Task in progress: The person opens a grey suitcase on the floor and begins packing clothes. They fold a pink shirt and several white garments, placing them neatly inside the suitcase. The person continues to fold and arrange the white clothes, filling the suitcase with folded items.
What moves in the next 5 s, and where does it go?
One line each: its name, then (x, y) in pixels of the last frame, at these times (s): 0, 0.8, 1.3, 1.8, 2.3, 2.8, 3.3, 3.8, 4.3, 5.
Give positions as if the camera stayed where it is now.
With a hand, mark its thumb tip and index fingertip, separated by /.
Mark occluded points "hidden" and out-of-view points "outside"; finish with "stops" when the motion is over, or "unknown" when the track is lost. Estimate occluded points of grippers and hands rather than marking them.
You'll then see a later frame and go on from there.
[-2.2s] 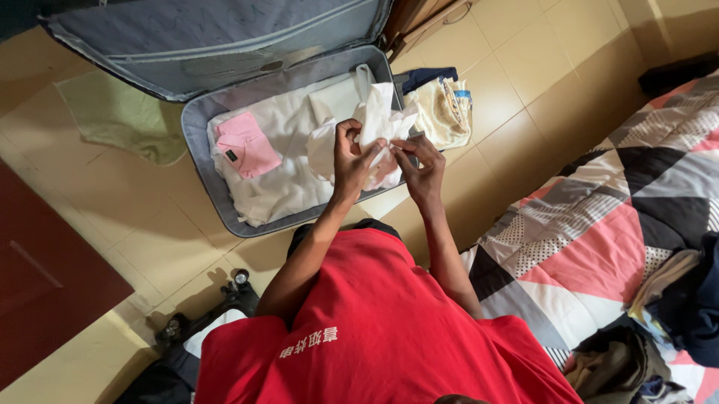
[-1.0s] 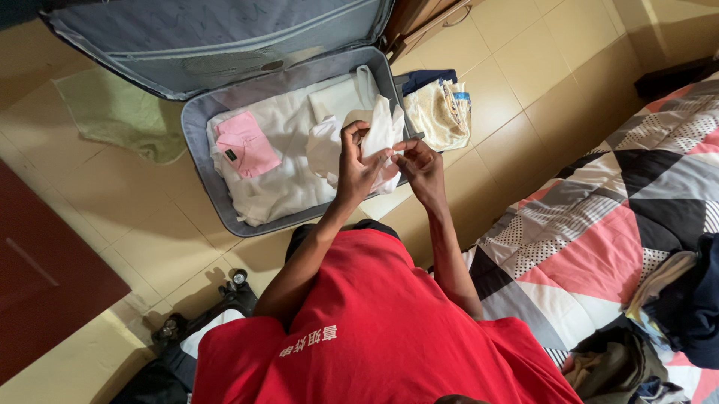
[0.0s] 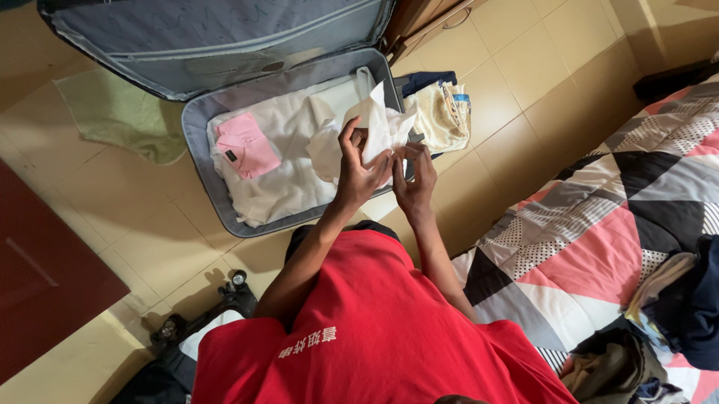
white button-up shirt: (376, 129) (381, 130) (381, 131) (383, 132) (385, 135) (386, 138) (385, 137) (390, 150) stops
left hand: (388, 155)/(358, 116) (394, 162)/(364, 119) (395, 164)/(368, 125) (393, 160)/(367, 118) (395, 159)/(374, 114) (399, 163)/(376, 119) (396, 164)/(379, 125) (395, 160)/(378, 120) (395, 166)/(378, 117) (392, 164)/(374, 114)
right hand: (397, 156)/(401, 150) (399, 157)/(414, 160) (399, 157)/(414, 159) (399, 158)/(411, 159) (399, 161)/(412, 154) (404, 160)/(411, 153) (401, 160)/(412, 150) (401, 164)/(416, 148) (403, 162)/(417, 148) (400, 166)/(413, 155)

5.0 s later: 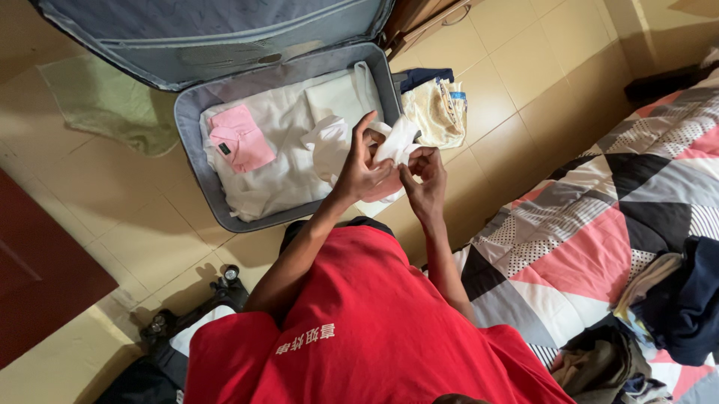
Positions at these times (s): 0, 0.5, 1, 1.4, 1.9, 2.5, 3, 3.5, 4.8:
left hand: (392, 164)/(375, 114) (393, 172)/(380, 117) (399, 173)/(380, 114) (393, 172)/(379, 114) (399, 172)/(385, 124) (400, 170)/(387, 133) (398, 169)/(387, 138) (391, 171)/(385, 138) (393, 183)/(387, 144)

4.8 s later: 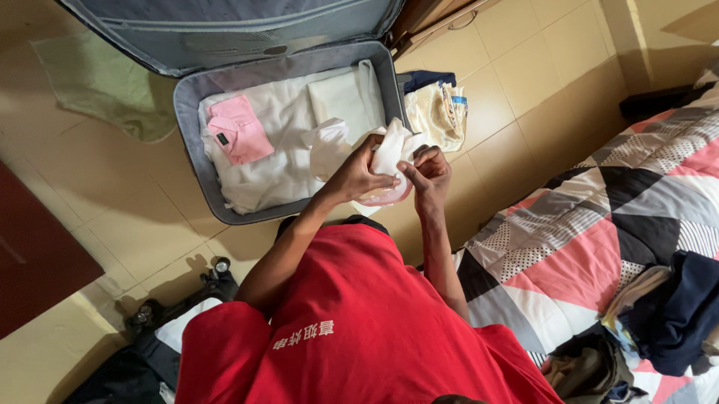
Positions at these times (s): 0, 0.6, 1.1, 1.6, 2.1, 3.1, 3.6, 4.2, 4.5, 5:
white button-up shirt: (386, 155) (380, 133) (385, 144) (378, 143) (372, 134) (367, 129) (365, 125) (371, 136) stops
left hand: (398, 183)/(394, 143) (387, 143)/(381, 119) (383, 159)/(374, 142) (365, 134)/(369, 142) (337, 115)/(347, 123) (333, 117)/(345, 108) (333, 115)/(352, 108) (366, 134)/(364, 117) (362, 129)/(359, 112) (369, 143)/(369, 129)
right hand: (399, 165)/(417, 165) (397, 162)/(394, 158) (414, 151)/(412, 143) (407, 146)/(406, 128) (416, 135)/(415, 135) (384, 150)/(412, 125) (394, 156)/(400, 147) (397, 168)/(400, 159) (381, 170)/(386, 162) (376, 162)/(386, 154)

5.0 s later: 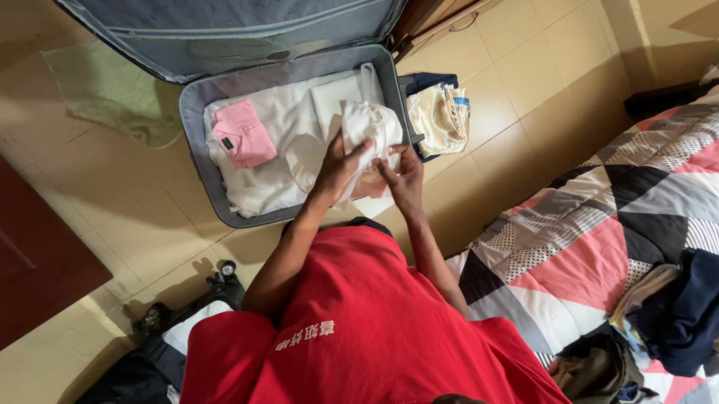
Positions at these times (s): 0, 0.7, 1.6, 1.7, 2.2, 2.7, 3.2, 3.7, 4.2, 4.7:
left hand: (368, 143)/(368, 130) (382, 150)/(378, 144) (379, 149)/(380, 148) (375, 149)/(377, 149) (373, 148)/(376, 146) (381, 152)/(380, 144) (382, 153)/(382, 149) (386, 156)/(381, 156) (374, 148)/(377, 143) (380, 150)/(384, 150)
right hand: (376, 163)/(386, 154) (390, 157)/(396, 146) (395, 158)/(392, 150) (397, 156)/(397, 147) (396, 157)/(401, 139) (393, 156)/(393, 149) (394, 154)/(394, 149) (394, 157)/(394, 152) (395, 160)/(399, 143) (391, 159)/(391, 147)

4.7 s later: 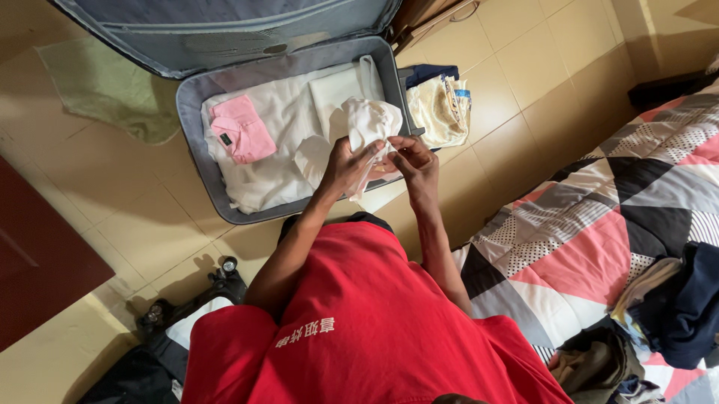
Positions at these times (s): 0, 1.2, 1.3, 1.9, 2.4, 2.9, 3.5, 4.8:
left hand: (379, 145)/(383, 144) (381, 150)/(381, 150) (381, 151)/(382, 149) (385, 151)/(382, 147) (389, 156)/(382, 149) (385, 157)/(383, 151) (386, 156)/(385, 146) (356, 128)/(370, 125)
right hand: (390, 154)/(390, 142) (392, 158)/(389, 152) (393, 159)/(389, 155) (395, 154)/(405, 150) (395, 154)/(406, 152) (394, 155)/(403, 152) (394, 154)/(405, 151) (377, 174)/(410, 152)

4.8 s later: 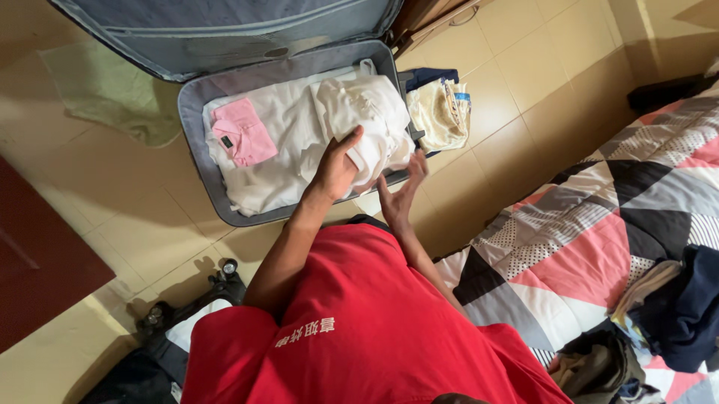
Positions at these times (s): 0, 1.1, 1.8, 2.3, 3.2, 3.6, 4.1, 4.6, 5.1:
white button-up shirt: (365, 126) (320, 121) (398, 106) (388, 112) (314, 89) (312, 70) (286, 128) (281, 127) (304, 105)
left hand: (355, 130)/(369, 127) (245, 127)/(238, 106) (319, 191)/(323, 187) (397, 105)/(390, 47) (237, 36)/(194, 43) (213, 29)/(186, 31) (288, 77)/(293, 38) (266, 109)/(273, 65) (233, 98)/(209, 78)
right hand: (376, 176)/(409, 154) (420, 172)/(447, 141) (463, 104)/(515, 44) (405, 140)/(413, 97) (444, 32)/(434, 40) (419, 81)/(425, 75) (355, 137)/(351, 113) (350, 101)/(344, 86) (402, 97)/(407, 83)

